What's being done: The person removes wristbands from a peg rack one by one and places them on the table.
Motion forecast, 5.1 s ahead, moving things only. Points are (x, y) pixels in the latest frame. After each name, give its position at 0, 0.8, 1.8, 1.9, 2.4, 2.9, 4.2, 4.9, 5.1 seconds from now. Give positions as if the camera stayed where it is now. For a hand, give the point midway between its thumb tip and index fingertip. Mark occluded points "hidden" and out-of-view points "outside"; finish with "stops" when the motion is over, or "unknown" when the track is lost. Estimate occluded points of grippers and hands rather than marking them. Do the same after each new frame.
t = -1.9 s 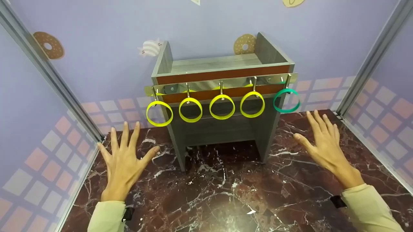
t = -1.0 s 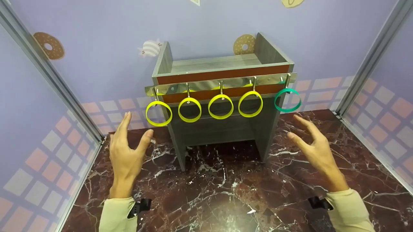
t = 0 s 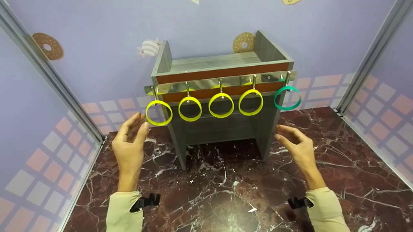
yellow wristband: (159, 113) (158, 113) (160, 110) (160, 110) (155, 113) (148, 126) (160, 152) (169, 168) (170, 169)
left hand: (142, 117) (147, 117) (146, 111) (146, 110) (140, 116) (134, 129) (149, 152) (158, 165) (159, 167)

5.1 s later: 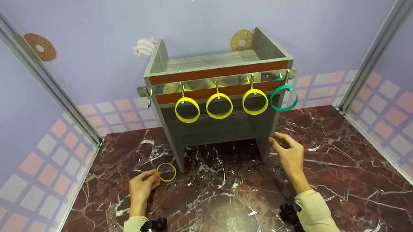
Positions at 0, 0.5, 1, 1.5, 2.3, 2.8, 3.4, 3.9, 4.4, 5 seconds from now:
yellow wristband: (187, 110) (187, 110) (187, 110) (187, 110) (187, 110) (187, 110) (188, 110) (185, 105) (176, 109) (159, 118)
left hand: (156, 169) (157, 171) (156, 168) (158, 152) (168, 127) (177, 116) (176, 112) (172, 107) (162, 112) (145, 122)

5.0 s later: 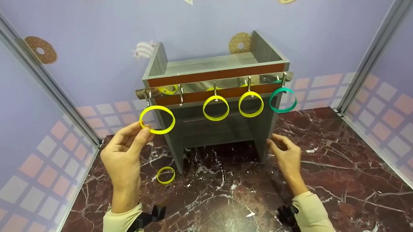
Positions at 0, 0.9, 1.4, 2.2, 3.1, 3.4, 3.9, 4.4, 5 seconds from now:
yellow wristband: (157, 120) (146, 138) (147, 145) (143, 161) (145, 175) (146, 175) stops
left hand: (144, 124) (136, 142) (137, 148) (133, 161) (135, 174) (135, 176) (135, 177) (135, 177) (134, 170)

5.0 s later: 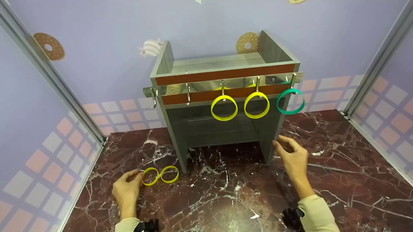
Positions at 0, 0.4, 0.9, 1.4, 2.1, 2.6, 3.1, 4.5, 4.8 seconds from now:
left hand: (138, 169) (144, 161) (153, 149) (163, 140) (174, 144) stops
right hand: (273, 138) (273, 137) (273, 137) (273, 137) (273, 138) (273, 138) (280, 129) (298, 103) (302, 100)

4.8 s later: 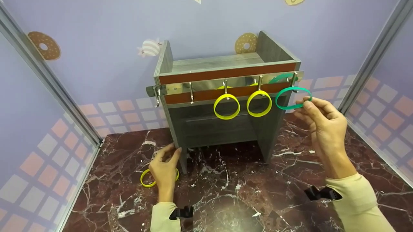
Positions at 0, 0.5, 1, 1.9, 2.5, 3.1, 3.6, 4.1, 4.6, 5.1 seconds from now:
teal wristband: (294, 99) (303, 101) (310, 112) (297, 138) (289, 149) (284, 156) (284, 161) stops
right hand: (302, 99) (312, 101) (319, 112) (305, 134) (296, 144) (291, 150) (289, 154) (289, 157) (291, 152) (285, 136)

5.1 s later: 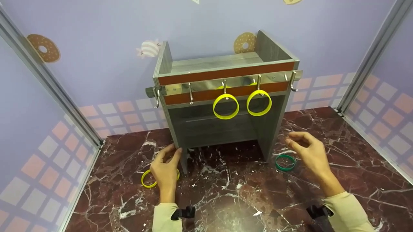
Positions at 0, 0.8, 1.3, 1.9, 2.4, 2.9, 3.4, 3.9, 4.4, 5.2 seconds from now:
yellow wristband: (259, 103) (259, 103) (259, 103) (260, 103) (262, 102) (265, 101) (272, 102) (278, 105) (284, 113) (295, 123)
right hand: (284, 135) (273, 117) (266, 110) (265, 108) (269, 104) (273, 103) (280, 104) (285, 108) (291, 115) (302, 125)

